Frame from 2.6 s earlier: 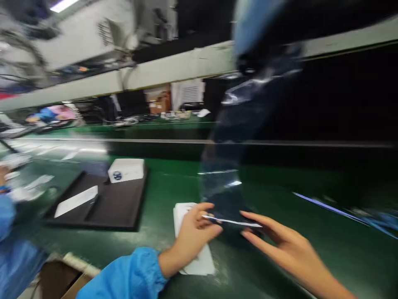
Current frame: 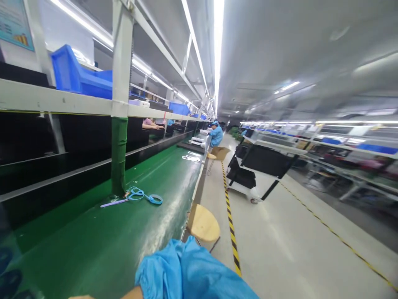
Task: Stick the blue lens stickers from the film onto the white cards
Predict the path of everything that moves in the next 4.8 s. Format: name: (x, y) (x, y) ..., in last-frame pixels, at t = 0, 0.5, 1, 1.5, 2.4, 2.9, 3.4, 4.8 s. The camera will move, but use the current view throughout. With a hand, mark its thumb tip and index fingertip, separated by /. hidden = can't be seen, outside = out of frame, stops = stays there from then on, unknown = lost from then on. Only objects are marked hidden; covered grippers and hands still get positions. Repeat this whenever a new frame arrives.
clear film strip with blue stickers: (9, 270) outside outside outside stops

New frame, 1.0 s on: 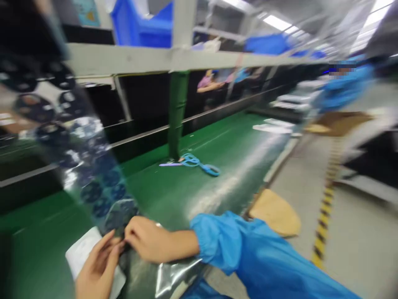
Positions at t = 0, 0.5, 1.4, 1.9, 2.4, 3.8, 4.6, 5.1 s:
clear film strip with blue stickers: (78, 154) (72, 166) stops
round blue lens sticker: (121, 216) (123, 230) (109, 266) outside outside (82, 257) stops
left hand: (117, 248)/(111, 237) (109, 247)/(108, 236) (107, 262)/(107, 263) outside outside (83, 282)/(69, 254) (84, 282)/(74, 255) (84, 281)/(78, 257)
right hand: (122, 245)/(125, 247) (132, 223)/(133, 232) (124, 257)/(117, 266) outside outside (85, 252)/(96, 249) stops

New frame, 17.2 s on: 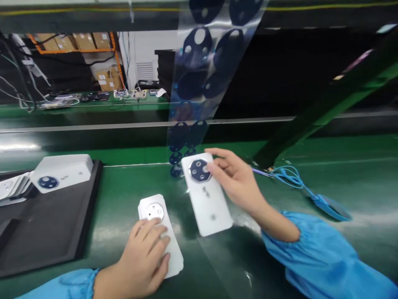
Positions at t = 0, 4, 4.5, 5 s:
round blue lens sticker: (200, 170) hidden hidden (239, 177)
white phone-shaped card: (207, 194) hidden hidden (249, 191)

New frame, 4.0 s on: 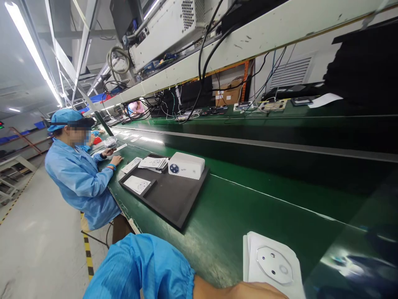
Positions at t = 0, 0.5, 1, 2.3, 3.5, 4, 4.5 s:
white phone-shaped card: (275, 274) (275, 274) (275, 274) (275, 274) (287, 284) (292, 288) (293, 289)

